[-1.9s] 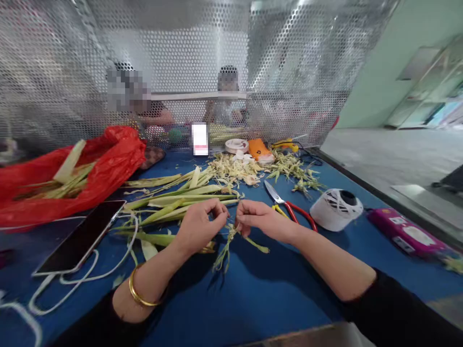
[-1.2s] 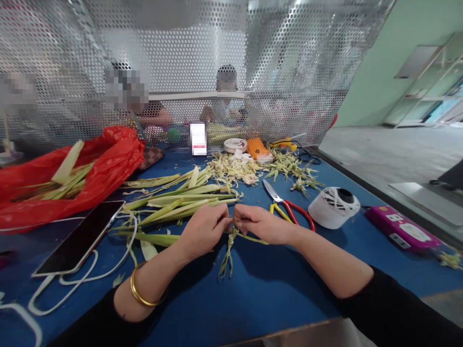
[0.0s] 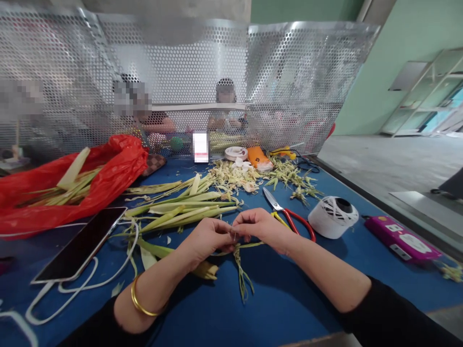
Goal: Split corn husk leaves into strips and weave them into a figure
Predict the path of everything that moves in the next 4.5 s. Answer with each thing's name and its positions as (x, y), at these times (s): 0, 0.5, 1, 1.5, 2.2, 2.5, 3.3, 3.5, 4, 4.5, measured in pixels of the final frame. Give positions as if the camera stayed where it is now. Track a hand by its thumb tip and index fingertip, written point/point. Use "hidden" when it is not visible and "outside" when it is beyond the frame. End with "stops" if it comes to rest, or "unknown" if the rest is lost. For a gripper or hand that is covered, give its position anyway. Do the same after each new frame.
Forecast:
small woven corn husk figure: (237, 253) (237, 254) (237, 248) (235, 243) (230, 247) (228, 249) (232, 238) (232, 238) (228, 239) (233, 238)
left hand: (243, 239)/(240, 240) (245, 234)/(236, 238) (239, 228)/(232, 231) (237, 231)/(233, 229) (228, 230)/(235, 233) (232, 225)/(231, 229) (231, 224)/(235, 226) (232, 225)/(235, 227) (221, 223)/(222, 229) (227, 209)/(230, 220)
right hand: (233, 230)/(233, 232) (232, 234)/(238, 231) (236, 225)/(240, 227) (238, 225)/(239, 232) (240, 239)/(232, 227) (238, 237)/(231, 229) (241, 222)/(244, 224) (247, 226)/(248, 229) (237, 225)/(242, 230) (236, 220)/(241, 225)

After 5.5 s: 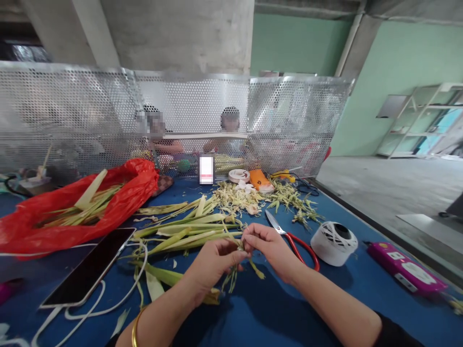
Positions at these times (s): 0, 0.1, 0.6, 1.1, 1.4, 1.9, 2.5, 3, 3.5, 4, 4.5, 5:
small woven corn husk figure: (239, 253) (240, 249) (224, 242) (210, 234) (217, 230) (229, 211) (232, 209) stops
scissors with red and yellow handles: (284, 234) (284, 234) (284, 234) (281, 239) (281, 232) (275, 211) (267, 229) (264, 229) stops
left hand: (248, 250)/(247, 252) (246, 249)/(246, 251) (228, 233)/(221, 248) (210, 224)/(210, 229) (217, 217)/(214, 223) (231, 204)/(228, 208) (235, 202)/(231, 208) (238, 208)/(233, 214) (237, 205)/(232, 212) (236, 205)/(234, 209) stops
right hand: (244, 234)/(246, 241) (245, 233)/(246, 239) (261, 224)/(262, 215) (288, 247)/(284, 236) (291, 241)/(285, 231) (267, 218)/(268, 206) (258, 240)/(258, 230) (255, 236)/(253, 229) (250, 232)/(251, 234) stops

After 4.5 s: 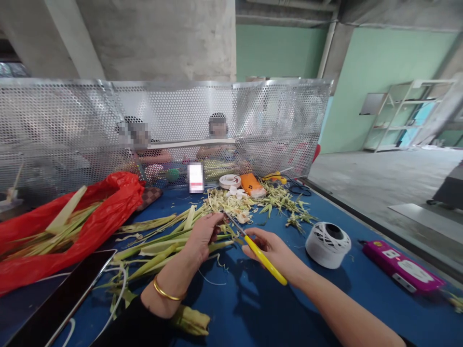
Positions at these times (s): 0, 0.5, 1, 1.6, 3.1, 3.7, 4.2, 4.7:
scissors with red and yellow handles: (250, 241) (251, 239) (252, 239) (249, 242) (258, 236) (258, 239) stops
left hand: (226, 214)/(225, 219) (227, 213)/(225, 219) (226, 212)/(225, 217) (226, 212)/(223, 218) (223, 210)/(221, 209) (220, 215)/(220, 213) stops
right hand: (239, 248)/(241, 241) (239, 247)/(243, 243) (241, 249)/(243, 241) (237, 247)/(243, 250) (253, 246)/(250, 226) (259, 248)/(250, 227) (262, 249)/(250, 231) (264, 249)/(250, 234)

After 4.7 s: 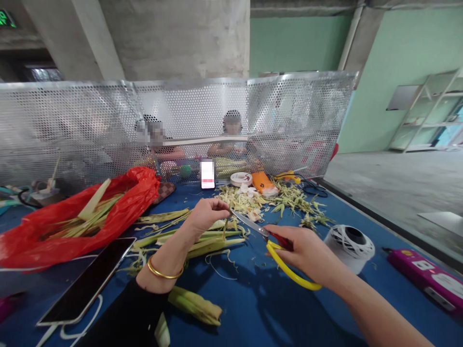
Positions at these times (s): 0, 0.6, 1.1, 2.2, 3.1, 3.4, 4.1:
scissors with red and yellow handles: (273, 239) (272, 239) (271, 238) (269, 238) (275, 227) (272, 231) (269, 234)
left hand: (232, 214)/(230, 211) (231, 211)/(230, 209) (230, 207)/(230, 206) (236, 211)/(236, 211) (233, 205)/(233, 204) (229, 201)/(228, 200) (231, 202)/(230, 201)
right hand: (276, 247)/(262, 231) (272, 249)/(259, 233) (268, 244)/(261, 230) (263, 247)/(262, 229) (269, 236)/(268, 219) (263, 242)/(263, 222) (260, 242)/(261, 227)

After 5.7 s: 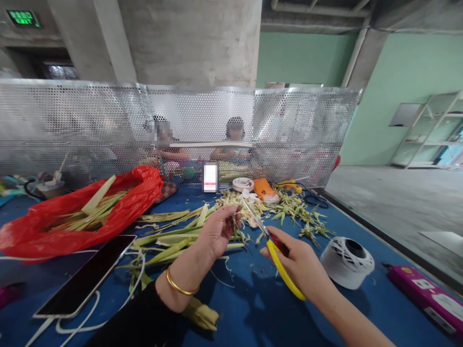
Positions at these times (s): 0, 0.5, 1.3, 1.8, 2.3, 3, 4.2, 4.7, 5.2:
small woven corn husk figure: (236, 216) (231, 216) (225, 215) (224, 213) (225, 215) (223, 213) (225, 215) (229, 202) (233, 204)
scissors with red and yellow handles: (271, 239) (273, 235) (274, 230) (274, 232) (274, 234) (274, 234) (278, 235) (277, 235) (275, 239)
right hand: (268, 250)/(262, 232) (268, 244)/(265, 223) (276, 242)/(271, 216) (277, 243)/(271, 218) (277, 244)/(271, 220) (280, 244)/(270, 222) (281, 245)/(273, 222) (275, 244)/(271, 225) (268, 247)/(266, 230)

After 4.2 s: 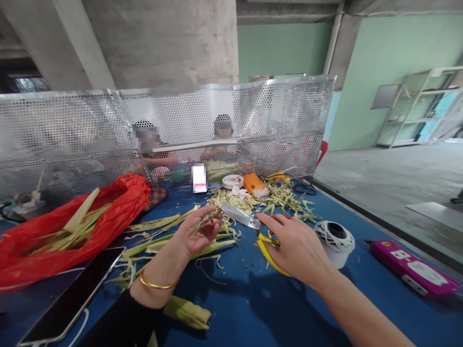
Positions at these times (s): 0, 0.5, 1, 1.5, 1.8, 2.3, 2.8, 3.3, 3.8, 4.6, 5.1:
small woven corn husk figure: (211, 216) (212, 203) (216, 204) (220, 205) (221, 206) (220, 208) (219, 209) (225, 213) (250, 240) (255, 239) (257, 232)
scissors with red and yellow handles: (263, 228) (262, 229) (261, 232) (260, 234) (259, 239) (258, 239) (264, 227) (269, 237) (268, 245) stops
left hand: (218, 208)/(219, 209) (218, 200)/(215, 200) (222, 202)/(219, 200) (222, 204)/(220, 202) (222, 205)/(221, 204) (222, 207)/(221, 206) (221, 206)/(218, 204) (228, 209)/(225, 206) (252, 228)/(251, 230) (261, 231)/(261, 242) (265, 236)/(261, 249)
right hand: (266, 238)/(258, 217) (259, 238)/(255, 220) (253, 242)/(253, 225) (253, 243)/(252, 227) (248, 246)/(247, 241) (247, 239)/(247, 248) (251, 231)/(253, 231) (274, 246)/(272, 238) (253, 229)/(254, 233) (256, 227)/(260, 235) (255, 226)/(264, 238)

